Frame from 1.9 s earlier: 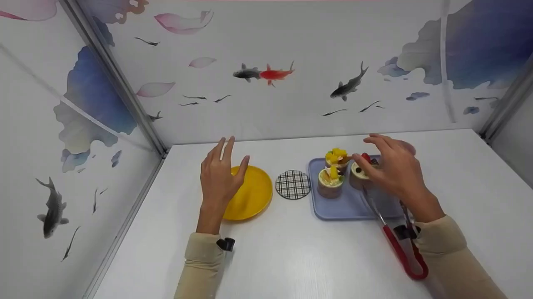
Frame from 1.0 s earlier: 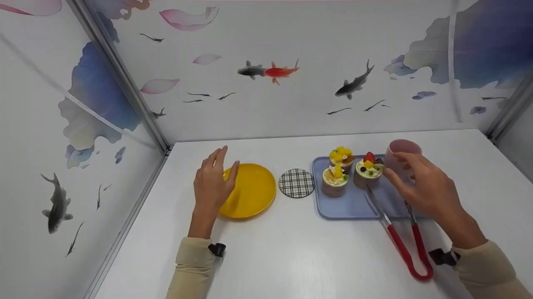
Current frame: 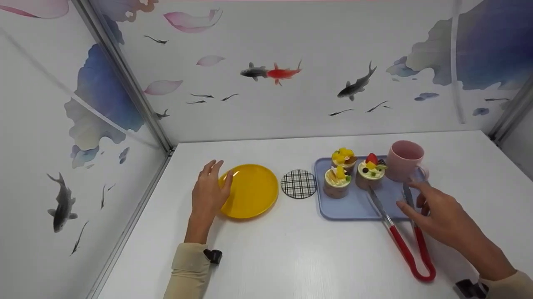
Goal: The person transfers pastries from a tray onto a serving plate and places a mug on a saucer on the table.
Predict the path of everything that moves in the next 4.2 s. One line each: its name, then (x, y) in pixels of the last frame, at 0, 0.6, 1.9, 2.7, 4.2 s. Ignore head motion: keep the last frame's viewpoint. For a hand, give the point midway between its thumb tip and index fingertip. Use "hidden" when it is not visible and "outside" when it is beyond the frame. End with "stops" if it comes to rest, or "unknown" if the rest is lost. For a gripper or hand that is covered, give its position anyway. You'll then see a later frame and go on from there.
metal tongs with red handles: (405, 226) (405, 226) (405, 225) (404, 215) (391, 206)
left hand: (232, 168) (229, 172) (224, 185) stops
right hand: (404, 196) (403, 211) (405, 228) (405, 217) (393, 208)

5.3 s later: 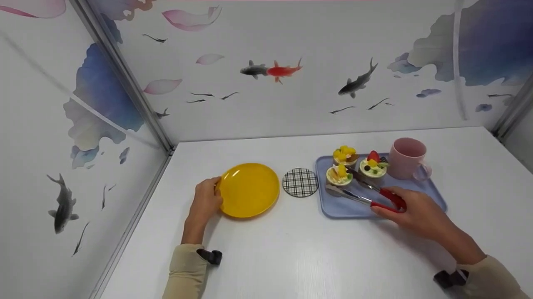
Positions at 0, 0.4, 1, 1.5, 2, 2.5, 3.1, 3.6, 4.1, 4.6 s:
metal tongs with red handles: (376, 198) (370, 195) (371, 195) (370, 195) (370, 195) (369, 194) (366, 192) (359, 192) (346, 192) (334, 190)
small cream cake with yellow and white toppings: (339, 179) (339, 179) (339, 179) (339, 178) (338, 177) (338, 175) (334, 173) (327, 173) (315, 172) (304, 172)
right hand: (379, 202) (373, 200) (374, 200) (374, 200) (374, 199) (373, 198) (370, 197) (362, 196) (349, 195) (338, 194)

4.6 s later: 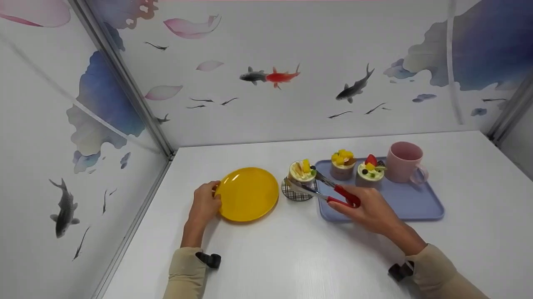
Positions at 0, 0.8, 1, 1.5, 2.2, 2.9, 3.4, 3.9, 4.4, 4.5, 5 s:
metal tongs with red handles: (332, 194) (317, 192) (314, 191) (304, 192) (293, 197) (291, 203) (290, 209) (293, 204) (300, 198) (302, 196) (315, 194)
small cream cake with yellow and white toppings: (302, 176) (288, 175) (285, 174) (275, 175) (264, 183) (253, 192) (239, 196) stops
right hand: (336, 197) (320, 197) (317, 196) (307, 195) (296, 203) (296, 209) (294, 217) (297, 210) (302, 203) (305, 202) (318, 199)

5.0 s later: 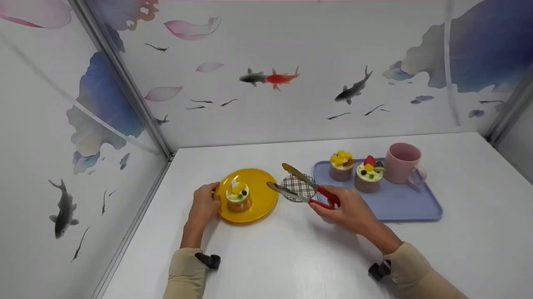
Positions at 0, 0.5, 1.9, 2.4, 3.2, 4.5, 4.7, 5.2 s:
metal tongs with red handles: (314, 194) (323, 193) (355, 194) (369, 192) (386, 186) (396, 190) stops
right hand: (317, 199) (327, 199) (357, 199) (372, 197) (388, 191) (398, 196) (399, 196) (399, 202)

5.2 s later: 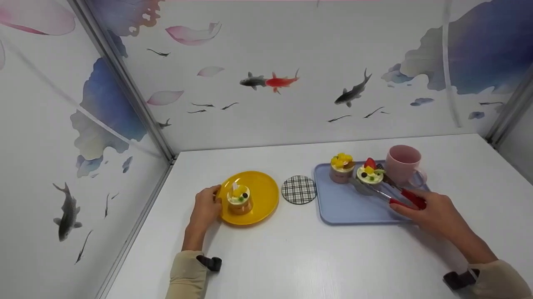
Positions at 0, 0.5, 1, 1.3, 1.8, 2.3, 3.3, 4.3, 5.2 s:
metal tongs with red handles: (396, 196) (396, 197) (396, 196) (396, 194) (396, 193) (396, 190) (396, 187) (386, 186) (370, 192)
small cream cake with strawberry: (370, 178) (370, 177) (370, 175) (371, 173) (371, 171) (371, 167) (371, 162) (360, 160) (343, 171)
right hand: (399, 204) (400, 205) (400, 203) (400, 200) (400, 198) (400, 195) (401, 191) (391, 191) (374, 200)

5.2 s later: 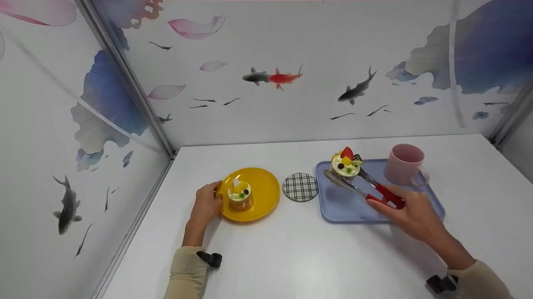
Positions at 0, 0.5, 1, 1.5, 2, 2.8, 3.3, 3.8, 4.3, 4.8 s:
metal tongs with red handles: (372, 191) (364, 195) (354, 196) (346, 195) (336, 195) (325, 194) (320, 194) (315, 194) (307, 195) (303, 197)
small cream cake with strawberry: (346, 169) (337, 174) (327, 175) (318, 175) (308, 177) (298, 177) (294, 176) (288, 177) (282, 178) (277, 181)
right hand: (376, 198) (367, 203) (357, 202) (348, 201) (339, 202) (328, 201) (324, 200) (318, 201) (312, 202) (307, 203)

